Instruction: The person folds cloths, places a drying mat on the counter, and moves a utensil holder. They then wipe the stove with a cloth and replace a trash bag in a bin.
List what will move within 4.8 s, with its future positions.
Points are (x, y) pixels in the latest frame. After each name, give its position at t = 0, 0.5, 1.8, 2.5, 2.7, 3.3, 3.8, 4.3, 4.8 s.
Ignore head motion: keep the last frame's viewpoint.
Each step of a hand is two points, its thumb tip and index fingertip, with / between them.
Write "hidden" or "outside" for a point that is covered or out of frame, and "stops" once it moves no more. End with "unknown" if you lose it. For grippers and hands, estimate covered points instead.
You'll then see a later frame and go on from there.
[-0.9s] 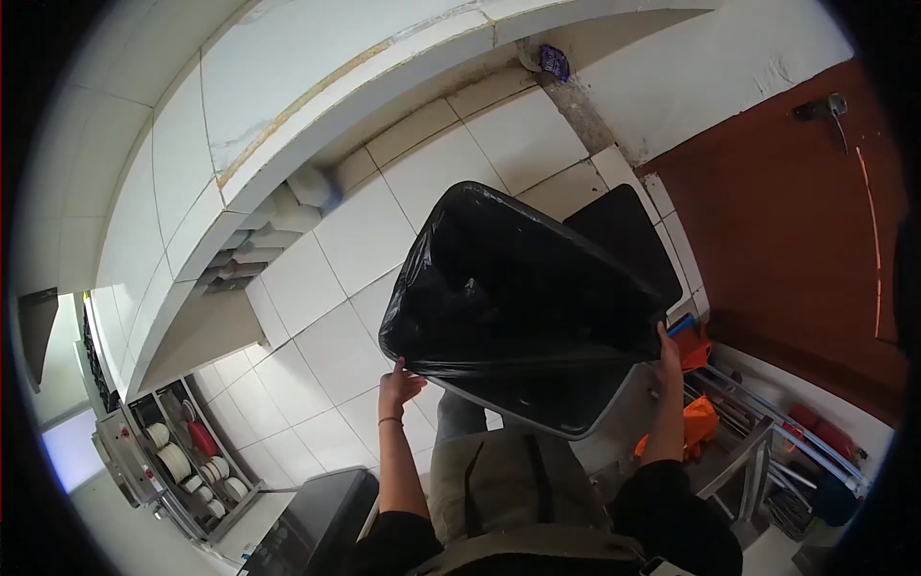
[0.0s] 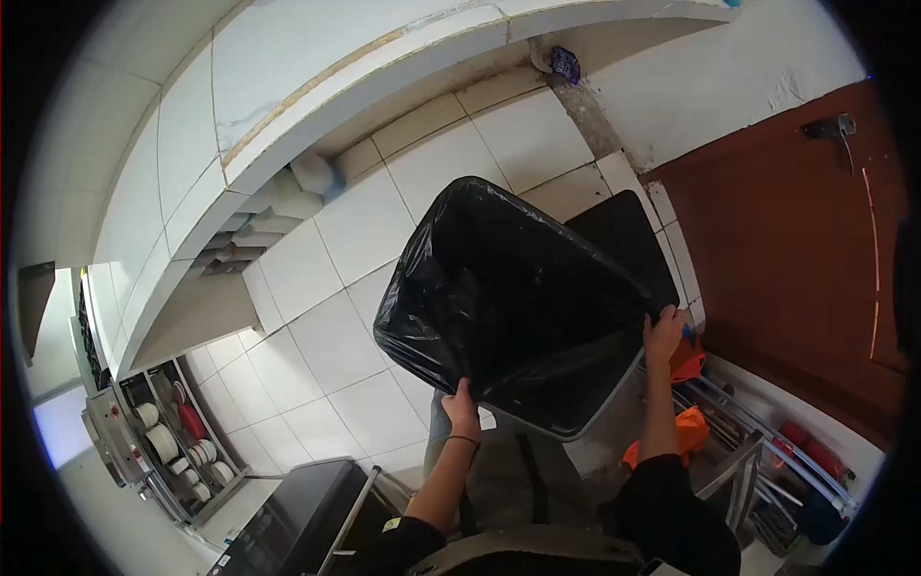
gray rectangular trash bin: (518, 314) (513, 313) (513, 316) (537, 318) (556, 322) (548, 285) (567, 291) (562, 297) (565, 301)
black plastic trash bag: (504, 288) (498, 284) (497, 288) (531, 304) (553, 306) (548, 263) (571, 271) (568, 280) (568, 287)
left hand: (467, 376)/(468, 386) (391, 363)/(394, 348) (383, 348)/(396, 338) (414, 356)/(432, 344) (434, 349)/(455, 340) (421, 254)/(443, 247) (449, 242)/(472, 241) (430, 252)/(450, 253) (441, 296)/(458, 291)
right hand: (650, 317)/(664, 311) (660, 307)/(666, 296) (649, 314)/(638, 319) (665, 368)/(656, 360) (665, 381)/(658, 374) (648, 372)/(640, 363) (642, 390)/(635, 381) (636, 397)/(626, 386) (622, 407)/(617, 408)

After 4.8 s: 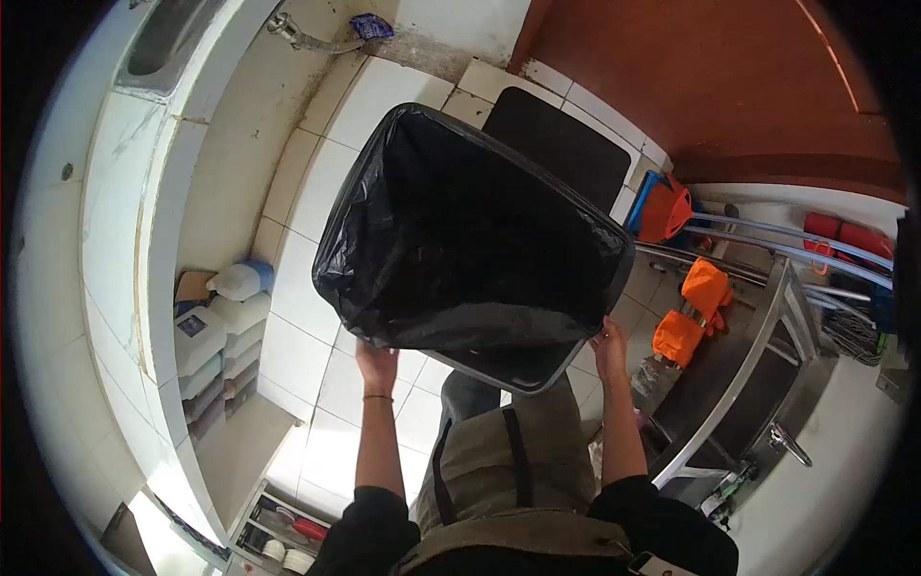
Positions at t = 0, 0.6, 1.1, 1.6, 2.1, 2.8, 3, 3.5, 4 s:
gray rectangular trash bin: (473, 256) (447, 269) (447, 269) (447, 269) (447, 269) (419, 273) (417, 273) (394, 259) (318, 248)
black plastic trash bag: (466, 242) (453, 267) (448, 272) (442, 261) (438, 254) (416, 264) (406, 265) (383, 257) (304, 247)
left hand: (362, 331)/(374, 315) (458, 382)/(469, 375) (467, 393)/(471, 392) (456, 394)/(464, 385) (453, 381)/(463, 385) (410, 383)/(420, 367) (399, 379)/(413, 362) (327, 350)/(348, 352) (218, 244)/(214, 241)
right hand: (607, 318)/(603, 320) (563, 358)/(556, 349) (546, 365)/(550, 366) (544, 349)/(544, 351) (537, 331)/(539, 336) (527, 314)/(530, 308) (534, 216)/(542, 210) (493, 205)/(499, 222) (376, 294)/(377, 293)

